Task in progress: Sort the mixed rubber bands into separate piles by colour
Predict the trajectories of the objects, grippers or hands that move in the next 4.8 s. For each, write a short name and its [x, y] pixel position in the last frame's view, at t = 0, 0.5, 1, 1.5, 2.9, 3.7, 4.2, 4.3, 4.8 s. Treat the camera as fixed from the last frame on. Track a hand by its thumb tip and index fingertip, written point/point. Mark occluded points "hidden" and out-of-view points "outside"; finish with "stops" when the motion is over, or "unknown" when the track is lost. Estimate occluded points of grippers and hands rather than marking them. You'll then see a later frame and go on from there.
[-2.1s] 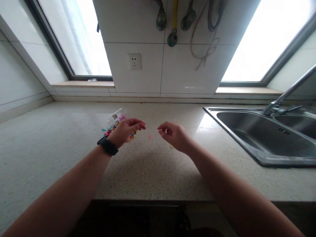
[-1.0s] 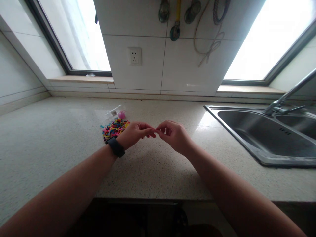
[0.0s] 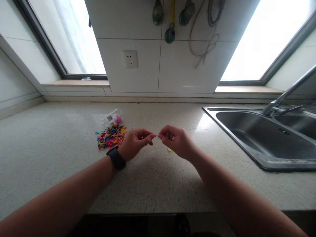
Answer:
pink rubber band: [157, 136] [156, 136] [151, 132] [157, 134] hidden hidden hidden hidden hidden
left hand: [155, 136]/[154, 138] [155, 136]/[153, 138] [152, 132]/[150, 134] [155, 134]/[155, 136] [144, 132]/[145, 134] [126, 126]/[127, 125] [125, 131]/[123, 131] [124, 130]/[123, 130] [123, 127]/[123, 126]
right hand: [159, 137]/[160, 138] [159, 137]/[160, 138] [161, 135]/[164, 137] [159, 135]/[161, 137] [167, 130]/[167, 132] [177, 118]/[174, 124] [176, 120]/[173, 126] [175, 120]/[173, 126] [174, 122]/[172, 127]

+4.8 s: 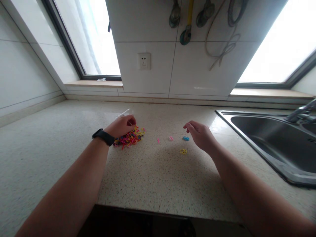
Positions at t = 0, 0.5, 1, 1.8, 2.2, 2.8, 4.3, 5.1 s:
yellow rubber band: hidden hidden hidden [159, 130] [169, 133] [174, 132] [182, 147] [180, 154]
left hand: [136, 126]/[135, 126] [135, 128]/[137, 127] [136, 128]/[138, 128] [159, 131]/[161, 129] [168, 135]/[169, 131] [167, 133]/[171, 129] [163, 132]/[164, 131] [167, 137]/[167, 136]
right hand: [187, 124]/[184, 129] [186, 125]/[183, 130] [186, 125]/[183, 131] [173, 134]/[172, 136] [169, 137]/[170, 136] [175, 131]/[175, 133] [183, 146]/[184, 149] [170, 138]/[170, 139]

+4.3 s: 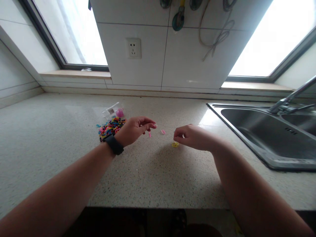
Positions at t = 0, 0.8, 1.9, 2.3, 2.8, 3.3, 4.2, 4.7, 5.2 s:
pink rubber band: [150, 135] [150, 135] [150, 135] [155, 133] [158, 129] [163, 121] hidden hidden hidden
yellow rubber band: [174, 140] [172, 147] hidden hidden hidden hidden hidden hidden hidden
pink rubber band: [155, 126] [159, 129] [163, 131] hidden hidden hidden hidden hidden hidden
left hand: [154, 126]/[156, 125] [158, 130]/[159, 129] [150, 135]/[151, 135] [154, 133]/[153, 133] [156, 127]/[156, 127] [153, 128]/[155, 130] [149, 128]/[150, 130] [148, 129]/[150, 131] [149, 131]/[151, 132]
right hand: [175, 139]/[176, 141] [161, 132]/[162, 132] [165, 131]/[166, 132] [165, 129]/[164, 130] [162, 129]/[162, 131] [167, 122]/[166, 125] [176, 120]/[174, 122] [178, 133]/[175, 128] [177, 135]/[171, 132]

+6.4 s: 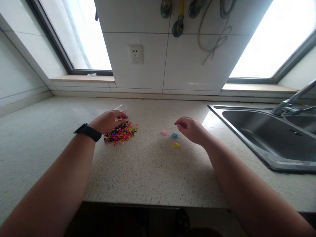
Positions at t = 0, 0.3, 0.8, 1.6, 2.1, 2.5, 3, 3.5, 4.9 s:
black rubber band: hidden hidden hidden hidden hidden hidden [134, 118] [162, 130] [159, 141]
left hand: [127, 121]/[128, 119] [125, 126]/[128, 125] [124, 120]/[127, 120] [128, 121]/[129, 121] [128, 121]/[129, 123] [127, 126]/[130, 126] [133, 120]/[135, 120] [161, 130]/[162, 131] [153, 120]/[154, 122]
right hand: [179, 126]/[175, 126] [178, 127]/[175, 127] [177, 127]/[174, 128] [176, 128]/[173, 129] [176, 129]/[173, 130] [175, 129]/[173, 130] [174, 128]/[172, 129] [165, 131]/[163, 128] [163, 142]/[162, 141]

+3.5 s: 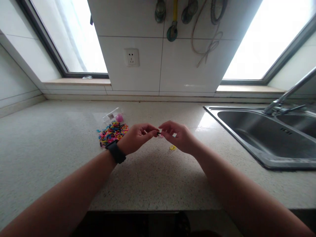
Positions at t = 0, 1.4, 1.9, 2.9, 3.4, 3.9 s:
black rubber band: [159, 132] [156, 144] [156, 148] stops
black rubber band: hidden [150, 125] [154, 126] [159, 131] [160, 130] [167, 122]
yellow rubber band: hidden [149, 127] [152, 128] [154, 130] [155, 130] [153, 128]
left hand: [158, 133]/[159, 133] [149, 123]/[151, 124] [152, 126]/[155, 124] [159, 136]/[161, 133] [157, 133]/[158, 129] [154, 129]/[156, 126]
right hand: [162, 134]/[159, 130] [160, 144]/[159, 144] [162, 142]/[160, 140] [161, 134]/[162, 134] [163, 132]/[166, 133] [170, 125]/[173, 127]

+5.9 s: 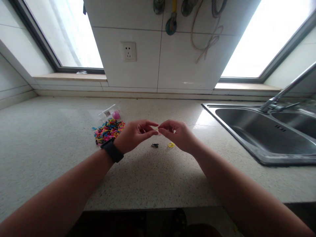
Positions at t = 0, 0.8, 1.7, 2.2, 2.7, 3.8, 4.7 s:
yellow rubber band: [157, 128] [169, 134] hidden hidden hidden hidden hidden
left hand: [158, 133]/[159, 126] [149, 131]/[152, 131] [125, 116]/[126, 115] [122, 130]/[123, 129] [122, 127]/[122, 128] [157, 132]/[159, 127] [158, 135]/[160, 126]
right hand: [159, 130]/[158, 131] [170, 134]/[171, 136] [173, 134]/[174, 138] [171, 133]/[172, 136] [171, 134]/[172, 136] [159, 133]/[160, 135] [162, 129]/[163, 131]

